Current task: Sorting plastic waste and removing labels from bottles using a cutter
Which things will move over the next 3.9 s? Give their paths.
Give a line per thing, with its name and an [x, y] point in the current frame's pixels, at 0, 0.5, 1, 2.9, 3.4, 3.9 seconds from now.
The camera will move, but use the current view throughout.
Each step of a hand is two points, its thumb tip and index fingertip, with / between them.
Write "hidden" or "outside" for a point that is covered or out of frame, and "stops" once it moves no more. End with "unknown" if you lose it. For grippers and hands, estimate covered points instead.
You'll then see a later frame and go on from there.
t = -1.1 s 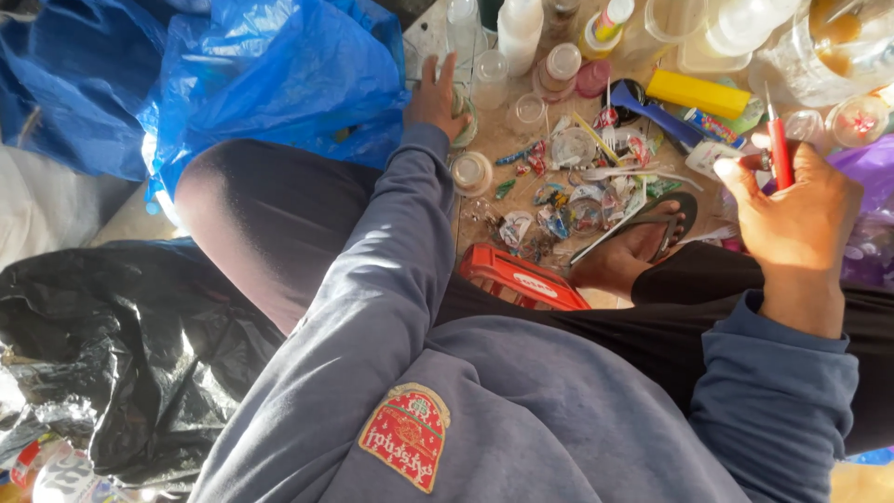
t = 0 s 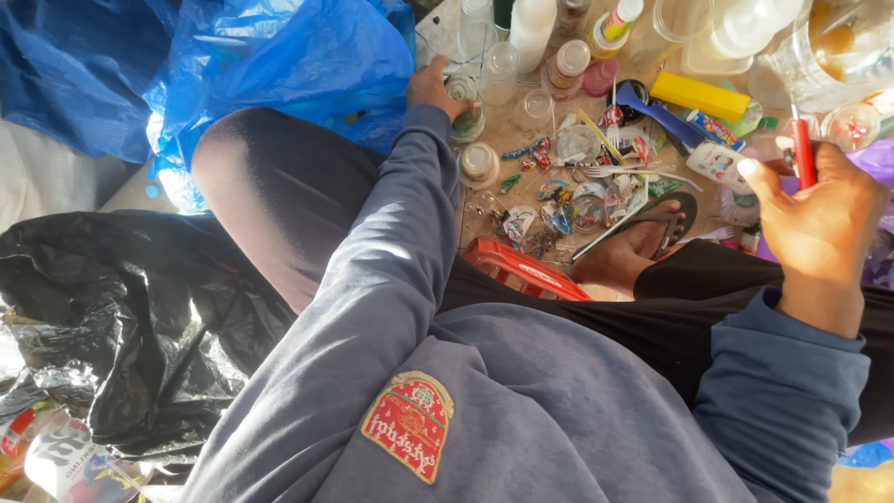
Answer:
red-handled cutter: [803, 148] [809, 159] [802, 159] outside outside outside
stack of green-printed plastic cups: [464, 106] [467, 108] [460, 91] [489, 48] stops
left hand: [476, 106]/[451, 66] [478, 100]/[454, 76] [469, 87]/[444, 62] unknown
right hand: [752, 166]/[784, 159] [760, 177]/[790, 163] [754, 176]/[789, 175] [893, 355]/outside [865, 345]/outside outside

